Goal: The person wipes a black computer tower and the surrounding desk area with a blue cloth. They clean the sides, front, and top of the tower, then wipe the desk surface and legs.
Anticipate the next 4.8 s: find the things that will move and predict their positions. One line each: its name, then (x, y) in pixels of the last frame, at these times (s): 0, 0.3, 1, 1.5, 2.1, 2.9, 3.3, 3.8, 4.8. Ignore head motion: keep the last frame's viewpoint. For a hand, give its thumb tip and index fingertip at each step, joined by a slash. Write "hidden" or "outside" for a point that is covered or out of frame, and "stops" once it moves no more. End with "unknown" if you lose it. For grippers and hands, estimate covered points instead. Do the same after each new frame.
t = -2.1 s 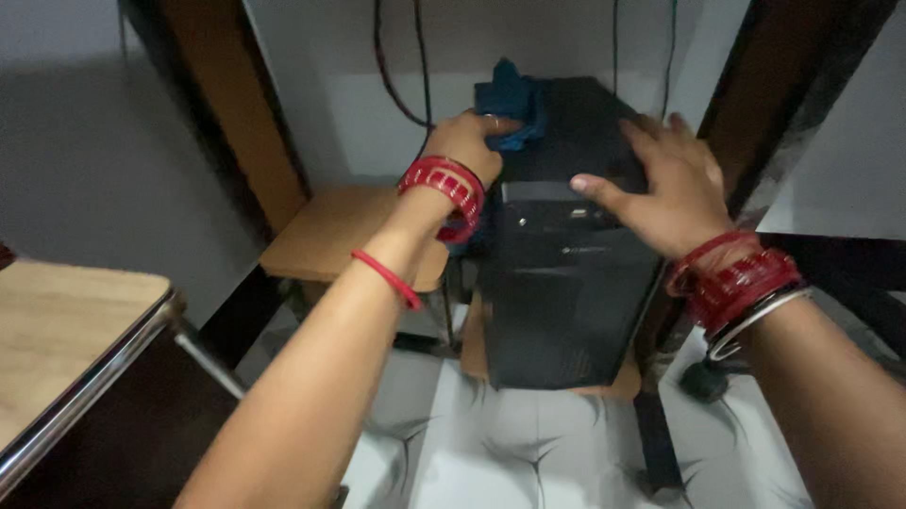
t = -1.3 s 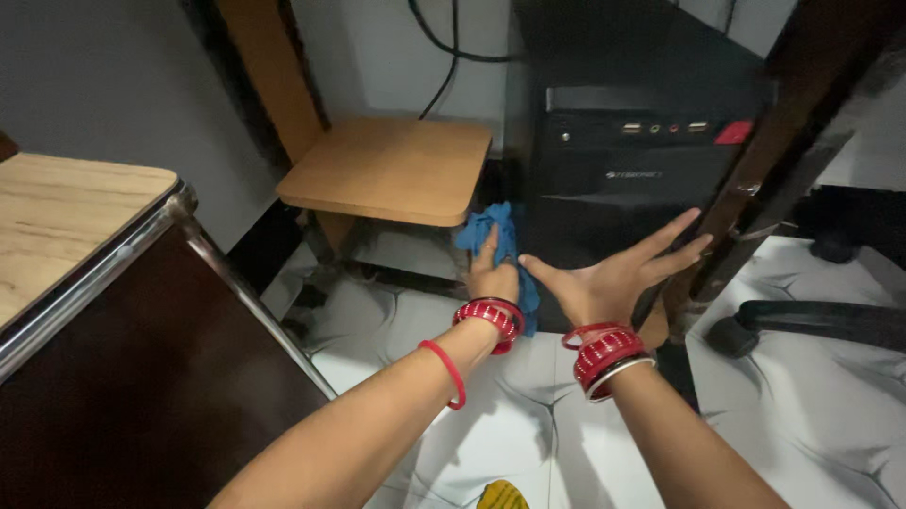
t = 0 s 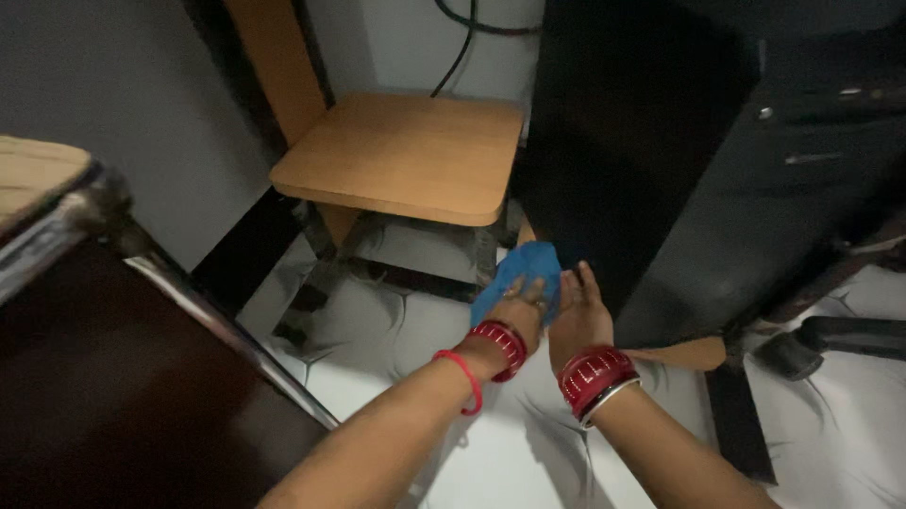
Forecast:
blue cloth: (524, 271) (518, 223) (548, 310) (618, 76) (586, 227) (647, 74) (616, 42) (574, 244) (539, 64)
left hand: (534, 327)/(548, 295) (534, 277)/(527, 264) (557, 341)/(564, 321) (672, 156)/(637, 84) (602, 276)/(590, 222) (673, 154)/(660, 84) (609, 90)/(614, 17) (582, 267)/(577, 223) (550, 81)/(538, 40)
right hand: (567, 344)/(567, 309) (573, 344)/(564, 299) (633, 171)/(618, 128) (656, 85)/(694, 5) (632, 108)/(664, 51) (712, 73)/(701, 2) (649, 121)/(683, 11) (683, 78)/(675, 28) (683, 102)/(665, 66)

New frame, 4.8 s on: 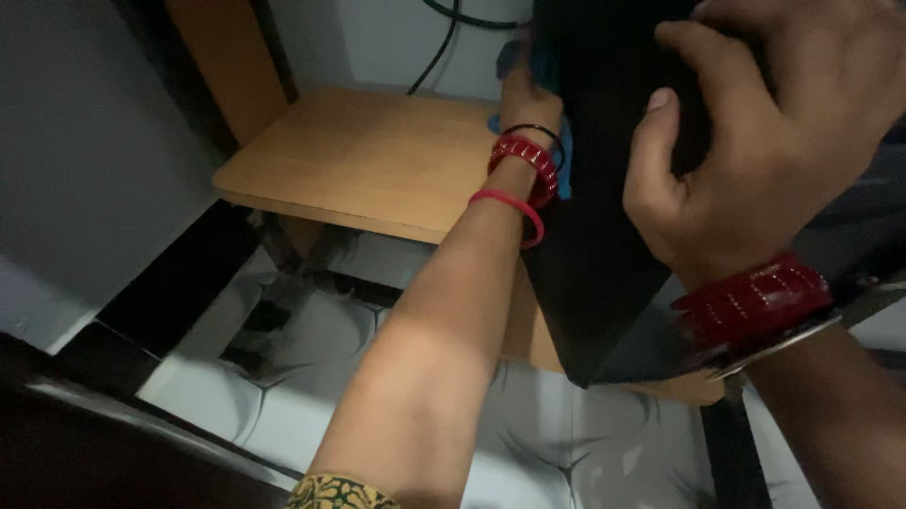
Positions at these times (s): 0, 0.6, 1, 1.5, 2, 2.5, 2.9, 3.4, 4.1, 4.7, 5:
blue cloth: (529, 71) (532, 145) (505, 230) (549, 303) (538, 171) (709, 97) (677, 122) outside outside outside outside
black computer tower: (708, 177) (708, 177) (708, 177) (708, 177) (708, 177) (708, 177) (708, 177) (708, 177) (708, 177) (735, 180) (727, 184)
left hand: (541, 90)/(529, 44) (536, 192)/(535, 137) (520, 263)/(514, 217) (570, 334)/(566, 290) (563, 184)/(564, 145) (731, 189)/(748, 85) (710, 260)/(737, 183) (835, 203)/(898, 77) outside (819, 216)/(712, 10) (793, 213)/(700, 8)
right hand: (709, 122)/(692, 78) (700, 122)/(688, 85) (694, 123)/(676, 79) (704, 124)/(678, 87) (701, 127)/(679, 90) (820, 101)/outside (812, 145)/(801, 17) outside outside outside outside

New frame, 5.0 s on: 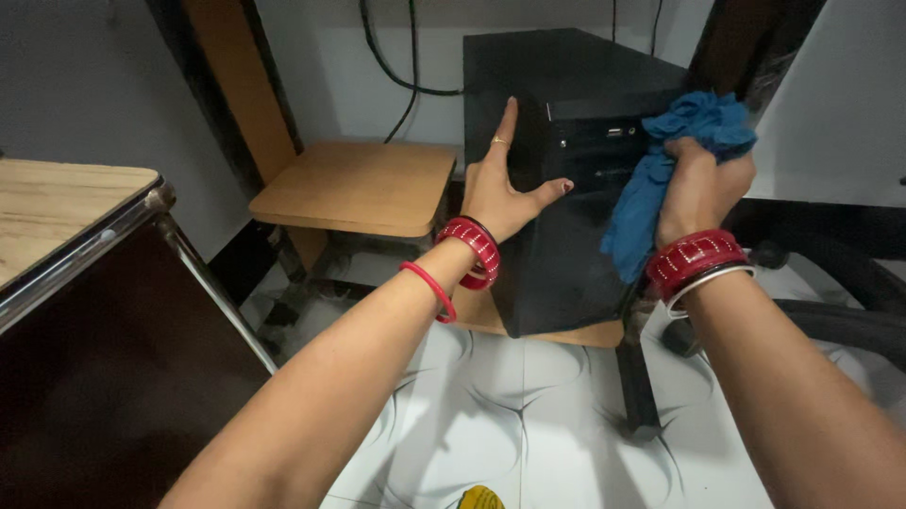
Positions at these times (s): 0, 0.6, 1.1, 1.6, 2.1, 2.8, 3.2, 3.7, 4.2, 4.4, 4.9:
blue cloth: (677, 148) (653, 151) (612, 162) (701, 125) (596, 259) (644, 130) (581, 283) (582, 298) (638, 172) (616, 220) (610, 227)
black computer tower: (573, 181) (563, 179) (529, 181) (538, 185) (538, 185) (538, 185) (538, 185) (538, 185) (539, 179) (533, 197) (522, 178)
left hand: (567, 187)/(506, 91) (517, 186)/(476, 96) (483, 177)/(452, 97) (588, 96)/(585, 14) (630, 136)/(610, 68) (631, 138)/(615, 84) (638, 146)/(625, 85) (631, 156)/(618, 87) (638, 152)/(628, 86) (654, 142)/(624, 100) (701, 86)/(658, 61)
right hand: (676, 143)/(690, 139) (653, 151)/(675, 145) (615, 156)/(631, 157) (727, 100)/(810, 130) (622, 220)/(618, 212) (667, 125)/(667, 99) (609, 237)/(616, 212) (606, 274)/(618, 258) (659, 162)/(684, 156) (645, 179)/(648, 158) (636, 110)/(624, 100)

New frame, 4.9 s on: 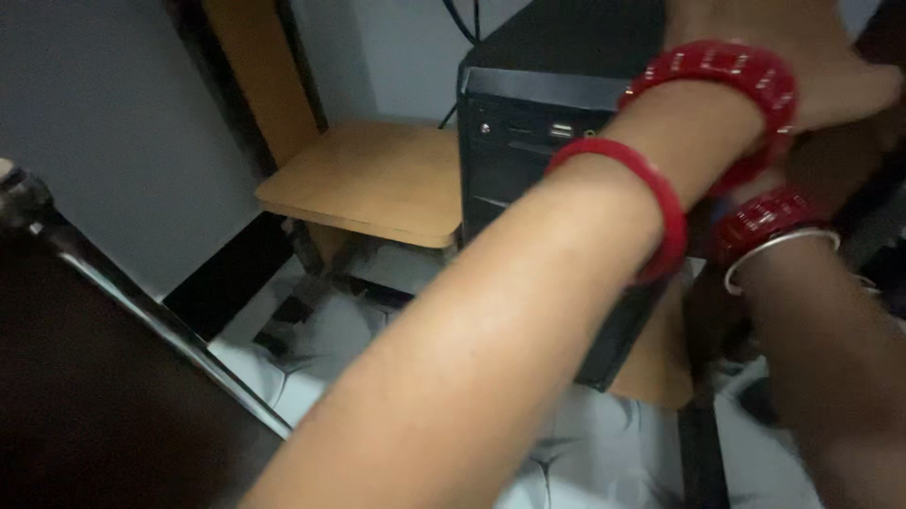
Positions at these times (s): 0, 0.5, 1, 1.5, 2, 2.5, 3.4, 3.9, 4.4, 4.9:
blue cloth: (691, 262) (681, 265) (673, 267) (673, 273) (673, 278) (676, 279) (681, 280) (683, 266) (646, 314) (650, 462)
left hand: (894, 58)/(812, 19) (857, 57)/(798, 52) (829, 61)/(780, 89) (843, 48)/(788, 100) (835, 67)/(801, 69) (837, 87)/(828, 68) (705, 327)/(696, 332) (683, 296)/(671, 297) (695, 372)/(685, 347) (688, 362)/(684, 341)
right hand: (750, 98)/(731, 83) (697, 154)/(691, 135) (710, 201)/(712, 171) (734, 178)/(737, 147) (655, 279)/(652, 267) (661, 281)/(661, 281) (670, 308)/(677, 319) (659, 291)/(671, 286) (634, 348)/(647, 333) (639, 385)/(655, 359)

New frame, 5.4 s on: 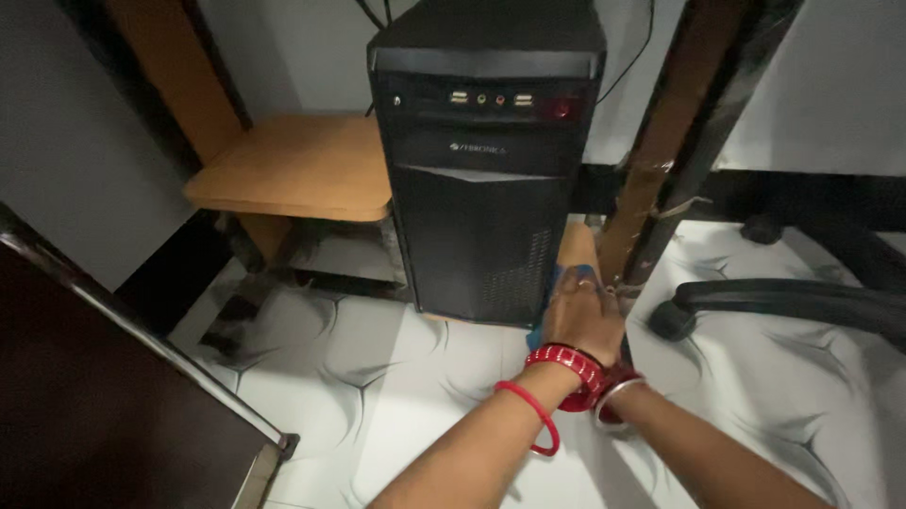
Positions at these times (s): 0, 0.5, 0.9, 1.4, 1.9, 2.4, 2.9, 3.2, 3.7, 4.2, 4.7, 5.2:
blue cloth: (555, 300) (592, 228) (590, 229) (586, 231) (547, 305) (785, 41) (685, 148) (652, 262) outside outside outside outside
left hand: (608, 293)/(589, 289) (583, 255)/(583, 249) (586, 290)/(582, 252) (590, 292)/(585, 257) (600, 255)/(577, 259) (637, 160)/(635, 155) (647, 175)/(640, 166) (637, 232)/(621, 215) (733, 111)/(699, 42) outside outside outside
right hand: (551, 341)/(563, 309) (569, 270)/(583, 248) (575, 246)/(587, 228) (577, 284)/(585, 261) (579, 330)/(585, 302) (751, 72)/outside (674, 200)/(739, 103) (613, 300)/(670, 242) outside outside unknown

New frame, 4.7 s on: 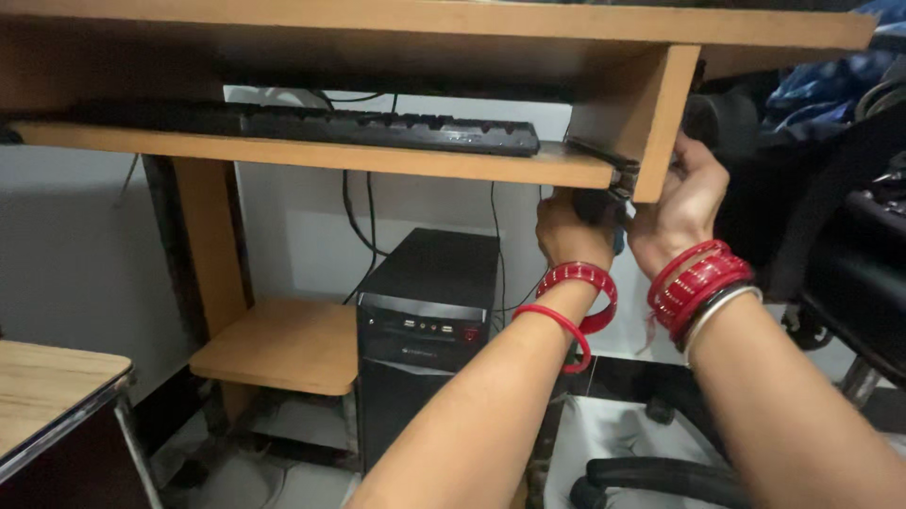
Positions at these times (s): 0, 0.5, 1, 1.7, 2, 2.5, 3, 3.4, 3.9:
blue cloth: (597, 212) (594, 224) (609, 214) (604, 215) (628, 222) (629, 232) (539, 203) (593, 238) (594, 245)
left hand: (614, 202)/(571, 181) (572, 182)/(577, 183) (580, 174)/(594, 169) (579, 190)/(600, 178) (598, 206)/(608, 188) (602, 214)/(620, 207) (483, 200)/(498, 203) (574, 241)/(564, 215) (595, 289)/(609, 241)
right hand: (684, 135)/(637, 118) (695, 125)/(642, 109) (671, 176)/(635, 160) (673, 183)/(632, 168) (686, 196)/(659, 177) (690, 210)/(661, 203) (599, 221)/(636, 200) (627, 248)/(625, 225) (602, 285)/(613, 257)

